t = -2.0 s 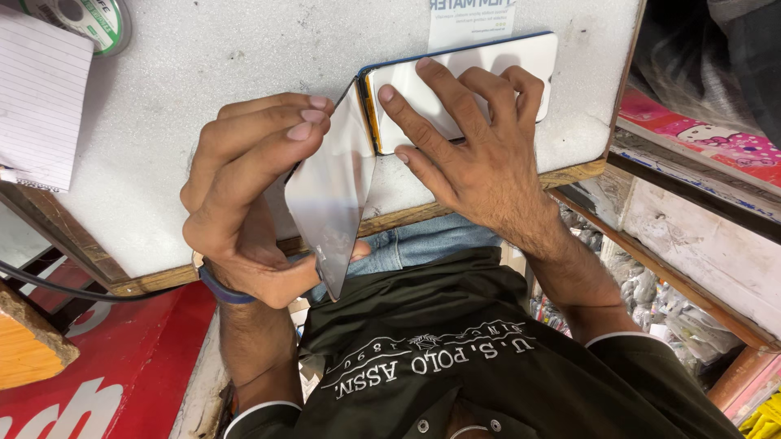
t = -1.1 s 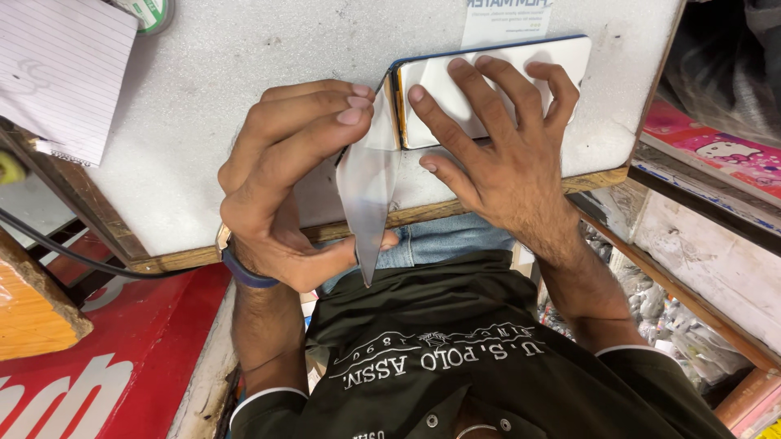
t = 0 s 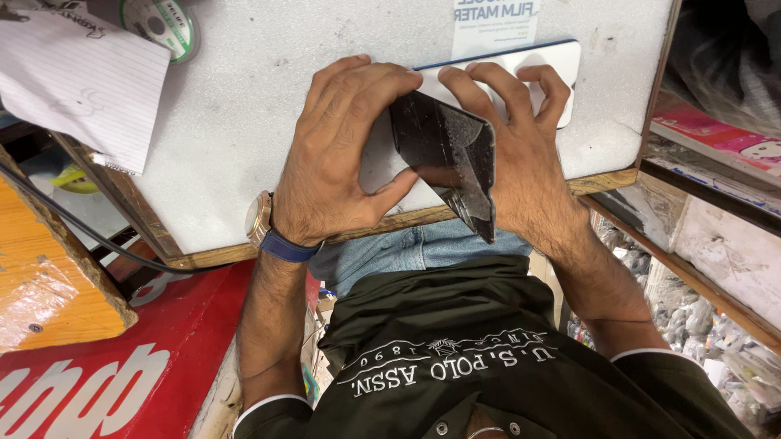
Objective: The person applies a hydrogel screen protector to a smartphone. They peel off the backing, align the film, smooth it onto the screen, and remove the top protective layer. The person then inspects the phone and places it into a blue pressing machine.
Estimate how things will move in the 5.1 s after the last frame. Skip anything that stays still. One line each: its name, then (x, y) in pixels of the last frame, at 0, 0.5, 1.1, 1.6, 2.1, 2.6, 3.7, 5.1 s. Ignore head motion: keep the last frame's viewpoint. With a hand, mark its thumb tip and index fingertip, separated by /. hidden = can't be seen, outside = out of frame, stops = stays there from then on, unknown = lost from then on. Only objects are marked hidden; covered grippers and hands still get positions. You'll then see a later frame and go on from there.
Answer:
cracked phone screen panel: (447, 159) (491, 134) (496, 125) (489, 124) (488, 116) (488, 115) (490, 100) (497, 103)
blue phone body with white backlight: (491, 95) (494, 73) (491, 66) (487, 61) (502, 57) (504, 59) (496, 59) (502, 60)
left hand: (424, 169)/(418, 81) (430, 152)/(425, 71) (430, 168)/(406, 57) (425, 156)/(406, 50) (417, 156)/(429, 53) (414, 161)/(426, 58) (425, 144)/(446, 62) (421, 153)/(436, 77)
right hand: (421, 189)/(434, 117) (428, 161)/(431, 120) (427, 168)/(430, 127) (470, 175)/(473, 140) (574, 127)/(585, 52) (564, 143)/(573, 46) (546, 149)/(567, 49) (578, 83)/(587, 75)

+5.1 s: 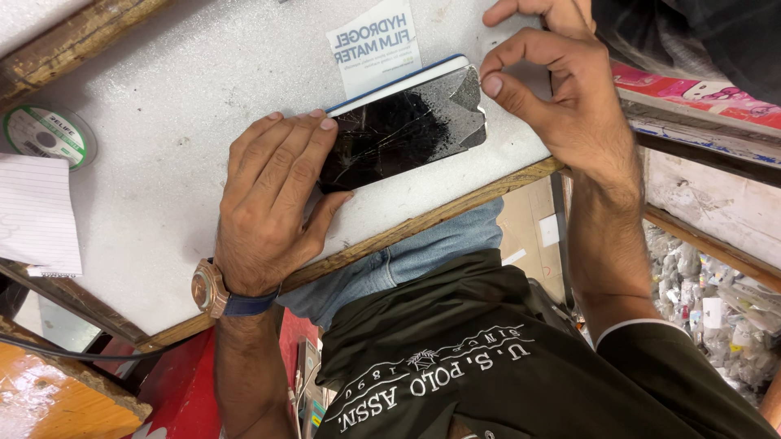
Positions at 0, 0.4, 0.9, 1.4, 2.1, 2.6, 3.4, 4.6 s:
cracked phone screen panel: (403, 129) (402, 130) (407, 138) (403, 142) (370, 186) (358, 204) (348, 211) (338, 210)
blue phone body with white backlight: (395, 88) (395, 87) (397, 90) (401, 89) (402, 118) (403, 115) (408, 115) (395, 118)
left hand: (351, 191)/(331, 124) (352, 190)/(331, 124) (356, 197)/(329, 122) (372, 195)/(333, 106) (369, 210)/(313, 125) (368, 212)/(310, 127) (336, 195)/(310, 121) (358, 217)/(297, 132)
right hand: (475, 89)/(481, 80) (473, 91)/(481, 83) (475, 103)/(483, 93) (461, 115)/(468, 111) (483, 81)/(489, 84) (501, 79)/(494, 80) (394, 166)/(375, 139) (355, 192)/(316, 98)

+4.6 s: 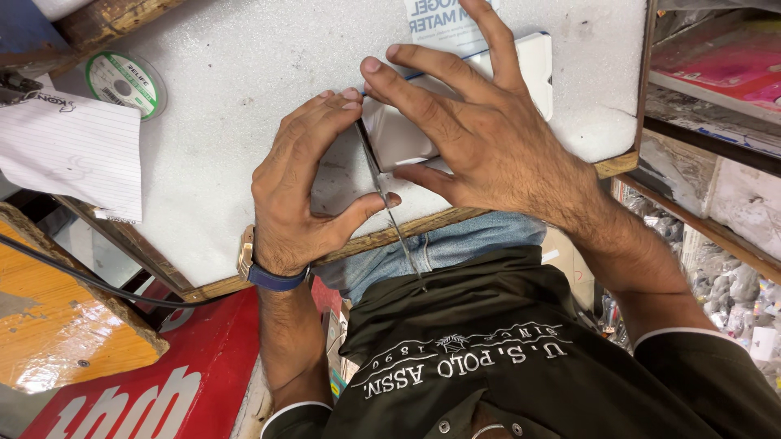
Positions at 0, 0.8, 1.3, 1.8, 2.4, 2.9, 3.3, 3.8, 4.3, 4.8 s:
cracked phone screen panel: (386, 195) (379, 202) (380, 200) (381, 198) (379, 198) (380, 201) (377, 201) (381, 200) (425, 178) (413, 183)
right hand: (399, 177)/(378, 75) (482, 111)/(518, 9) (514, 104)/(564, 20) (518, 103)/(560, 27) (517, 104)/(547, 27) (501, 113)/(513, 67) (431, 142)/(386, 105) (425, 150)/(372, 101) (402, 184)/(431, 120) (447, 148)/(439, 83)

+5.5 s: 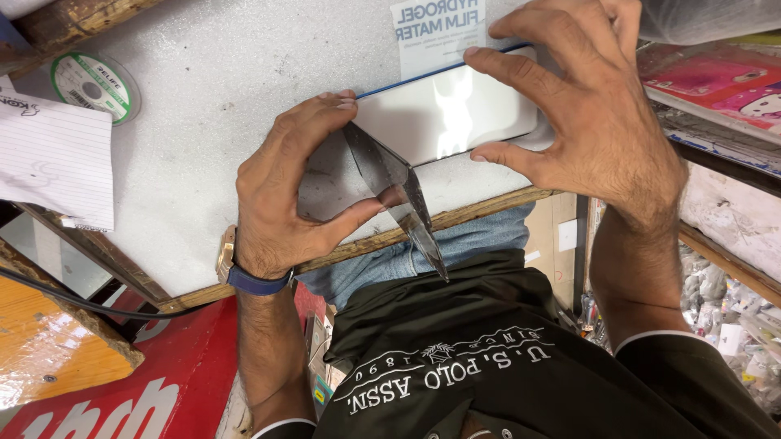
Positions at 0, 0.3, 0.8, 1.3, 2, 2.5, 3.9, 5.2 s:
cracked phone screen panel: (395, 195) (381, 204) (372, 209) (367, 210) stops
clear plastic film: hidden hidden hidden hidden hidden hidden (451, 122) (449, 75)
left hand: (394, 204)/(352, 115) (389, 206)/(346, 118) (391, 210)/(346, 121) (390, 204)/(344, 116) (389, 208)/(343, 118) (388, 208)/(342, 122) (385, 196)/(340, 116) (381, 194)/(342, 119)
right hand: (467, 171)/(468, 65) (417, 193)/(399, 90) (403, 185)/(369, 96) (389, 188)/(362, 107) (397, 192)/(368, 95) (414, 176)/(412, 89) (514, 125)/(522, 91) (506, 87)/(522, 53)

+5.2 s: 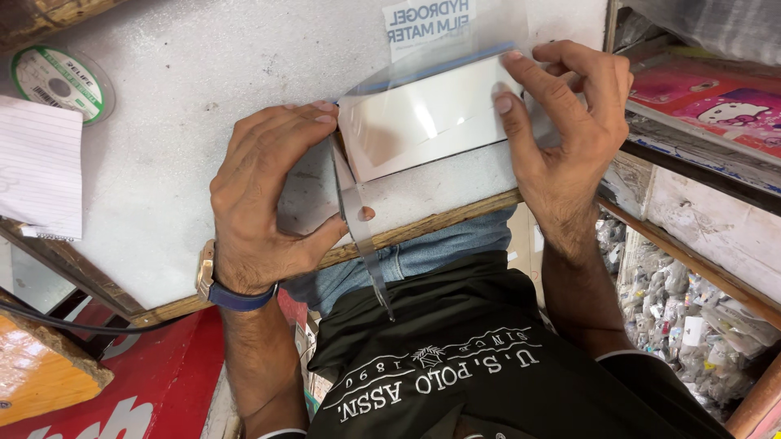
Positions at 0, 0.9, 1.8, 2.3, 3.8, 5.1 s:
clear plastic film: (437, 79) (440, 82) (439, 86) (469, 92) (439, 128) (419, 139)
right hand: (494, 92)/(509, 59) (479, 113)/(537, 46) (538, 51)/(577, 16) (575, 88)/(606, 45) (521, 114)/(538, 103) (529, 117)/(578, 52)

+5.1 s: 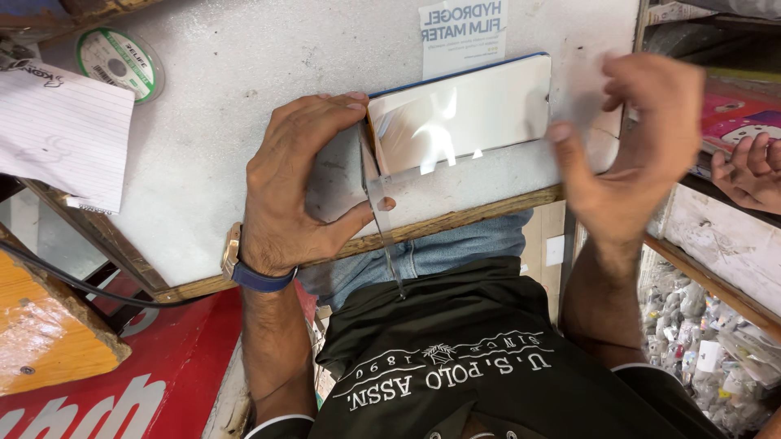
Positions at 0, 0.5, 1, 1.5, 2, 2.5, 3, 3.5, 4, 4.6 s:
cracked phone screen panel: (378, 205) (372, 202) (373, 199) (377, 196) (377, 194) (374, 180) (374, 190) (376, 187) (376, 178) (360, 221)
blue phone body with white backlight: (460, 116) (461, 110) (444, 116) (444, 118) (446, 117) (446, 111) (443, 112) (443, 111) (443, 113) (425, 153)
left hand: (397, 203)/(361, 117) (387, 204)/(340, 109) (382, 210)/(341, 116) (387, 205)/(345, 111) (386, 202)/(343, 109) (384, 203)/(342, 106) (385, 202)/(339, 108) (387, 200)/(342, 108) (385, 204)/(338, 115) (381, 358)/(306, 214)
right hand: (558, 116)/(611, 54) (362, 247)/(312, 117) (493, 160)/outside (472, 155)/(478, 28) (478, 162)/(502, 38) (427, 256)/(378, 264) (526, 172)/(631, 77) (541, 152)/(661, 48) (490, 170)/(611, 55) (467, 195)/(567, 77)

